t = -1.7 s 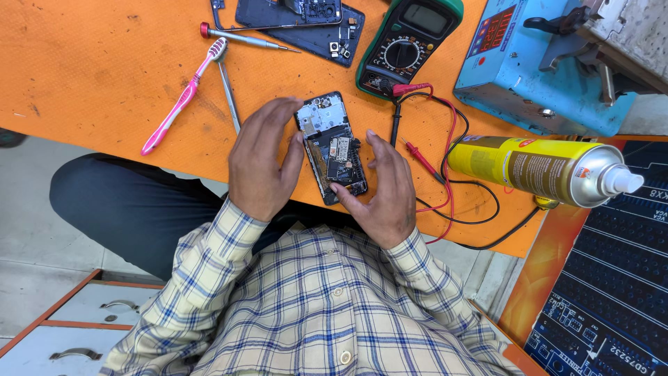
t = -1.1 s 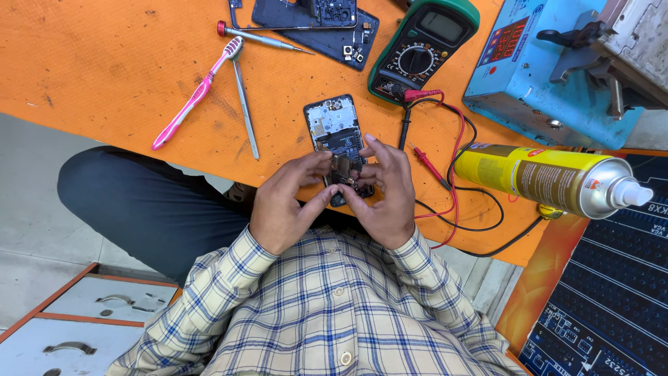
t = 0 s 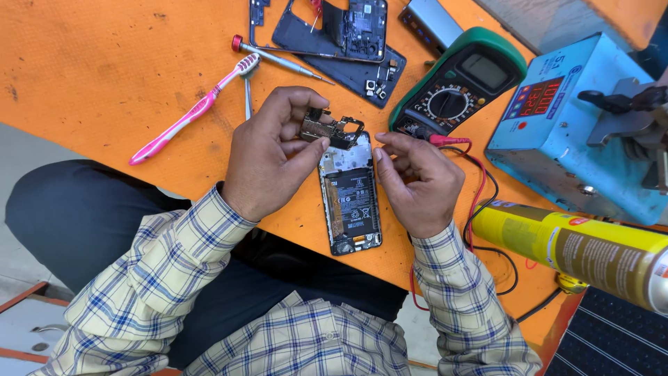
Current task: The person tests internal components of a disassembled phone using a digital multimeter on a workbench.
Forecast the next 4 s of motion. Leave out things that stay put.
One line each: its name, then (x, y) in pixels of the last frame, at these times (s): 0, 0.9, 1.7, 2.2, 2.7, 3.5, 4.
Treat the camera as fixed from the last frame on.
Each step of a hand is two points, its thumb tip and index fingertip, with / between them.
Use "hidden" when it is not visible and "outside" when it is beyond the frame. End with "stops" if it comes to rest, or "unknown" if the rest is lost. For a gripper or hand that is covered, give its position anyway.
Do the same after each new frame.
phone motherboard: (331, 128) (353, 140) (341, 130) (338, 140) (338, 148) stops
left hand: (324, 141)/(318, 106) (335, 147)/(325, 128) (315, 135)/(317, 115) (313, 131)/(318, 120) (319, 139)/(323, 128) stops
right hand: (379, 152)/(385, 136) (381, 167)/(380, 149) (379, 149)/(386, 129) (363, 164)/(368, 155) (366, 171)/(365, 158) (365, 169)/(375, 142) (364, 168)/(372, 138)

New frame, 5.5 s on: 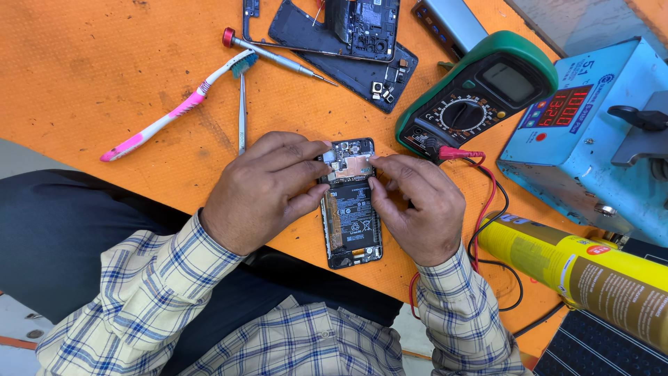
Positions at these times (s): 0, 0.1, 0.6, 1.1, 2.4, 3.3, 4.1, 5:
left hand: (322, 193)/(325, 169) (321, 195)/(325, 169) (321, 198)/(323, 169) (322, 192)/(323, 168) (319, 187)/(324, 167) (323, 194)/(326, 165) (317, 199)/(323, 170) (299, 181)/(314, 160)
right hand: (373, 182)/(376, 160) (373, 182)/(375, 160) (375, 181)/(372, 158) (372, 190)/(371, 180) (368, 199)/(362, 185) (361, 204)/(347, 178) (360, 208)/(344, 185) (365, 209)/(341, 184)

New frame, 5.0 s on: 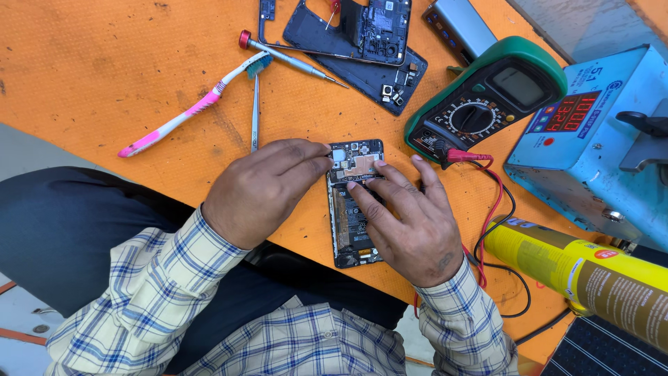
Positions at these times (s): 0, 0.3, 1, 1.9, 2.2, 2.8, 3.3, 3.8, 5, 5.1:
opened smartphone with exposed battery: (357, 204) (357, 204) (357, 204) (355, 206) (360, 208) (367, 172) (369, 177) (372, 180) (364, 183) (363, 184)
phone motherboard: (356, 163) (355, 163) (352, 169) (345, 174) (349, 175) (381, 145) (387, 154) (392, 159) (380, 166) (378, 168)
left hand: (309, 181)/(324, 160) (309, 187)/(325, 165) (316, 182)/(328, 158) (324, 182)/(335, 140) (322, 183)/(327, 150) (336, 191)/(344, 141) (338, 193)/(346, 148) (339, 195)/(345, 153) (347, 198)/(347, 152) (348, 194)/(346, 152)
right hand: (373, 210)/(350, 184) (378, 207)/(357, 178) (378, 203)/(365, 172) (339, 244)/(394, 176) (342, 243)/(422, 154) (375, 176)/(381, 143) (396, 176)/(392, 156) (393, 177)/(394, 156) (381, 188)/(383, 164) (381, 191)/(384, 164)

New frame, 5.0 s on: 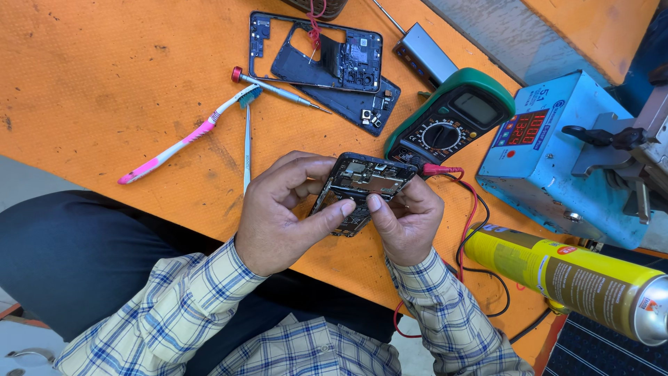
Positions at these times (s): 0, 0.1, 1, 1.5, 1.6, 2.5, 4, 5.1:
opened smartphone with exposed battery: (357, 194) (356, 195) (354, 200) (347, 191) (342, 198) (331, 211) (327, 216) (327, 216)
phone motherboard: (372, 178) (370, 179) (366, 187) (356, 162) (351, 165) (341, 173) (334, 175) (334, 175)
red multimeter probe: (445, 264) (445, 264) (445, 264) (445, 264) (445, 264) (435, 254) (464, 258) (346, 203)
black multimeter probe: (409, 211) (409, 211) (409, 211) (409, 211) (409, 211) (409, 211) hidden (316, 231)
left hand: (344, 208)/(341, 167) (344, 204)/(341, 167) (345, 198)/(341, 176) (336, 190)/(325, 119) (331, 191)/(328, 129) (327, 198)/(319, 140) (352, 240)/(363, 222) (350, 211)/(354, 189)
right hand: (372, 198)/(372, 177) (373, 201)/(373, 177) (368, 208)/(371, 187) (365, 186)/(369, 159) (369, 184)/(372, 154) (422, 247)/(430, 230) (462, 257)/(444, 236) (354, 208)/(372, 176)

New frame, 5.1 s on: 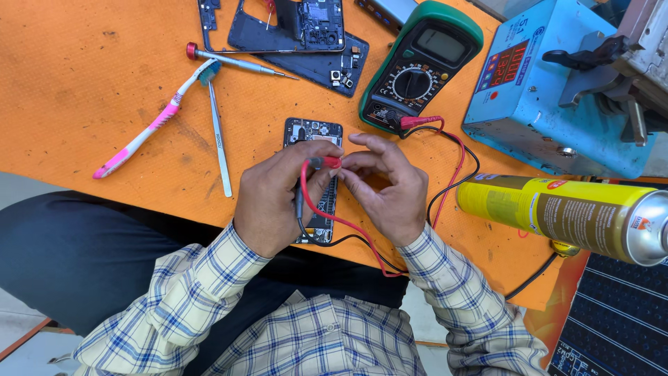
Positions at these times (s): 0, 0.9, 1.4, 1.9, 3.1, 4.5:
red multimeter probe: (325, 163) (322, 165) (322, 166) (352, 191) (372, 172) (385, 176)
black multimeter probe: (300, 195) (297, 197) (296, 195) (304, 198) (312, 208) (312, 206)
left hand: (332, 172)/(332, 148) (331, 175)/(328, 153) (331, 176)/(327, 154) (335, 181)/(330, 161) (348, 185)/(345, 155) (327, 186)/(335, 165)
right hand: (342, 172)/(355, 136) (336, 175)/(344, 159) (338, 175)/(343, 162) (340, 176)/(344, 160) (348, 175)/(349, 159) (344, 177)/(346, 165)

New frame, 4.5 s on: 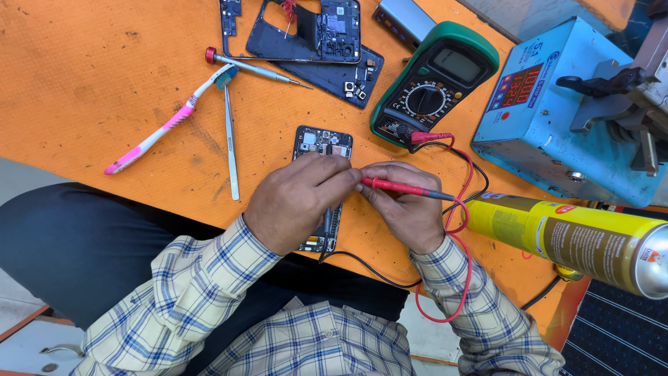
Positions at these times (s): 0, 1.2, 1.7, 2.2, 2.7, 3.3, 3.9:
red multimeter probe: (402, 188) (392, 213) (387, 176) (381, 180) stops
black multimeter probe: (327, 214) (318, 204) (305, 198) (292, 189) (279, 189) (267, 200) (280, 231)
left hand: (344, 195)/(354, 175) (331, 206)/(344, 182) (327, 180)/(327, 160) (324, 168)/(313, 151) (318, 174)/(310, 156) (304, 211)/(290, 158) (297, 205)/(283, 190)
right hand: (359, 187)/(362, 175) (535, 294)/(539, 271) (381, 180)/(373, 159) (361, 174)/(358, 160) (356, 178)/(358, 164) stops

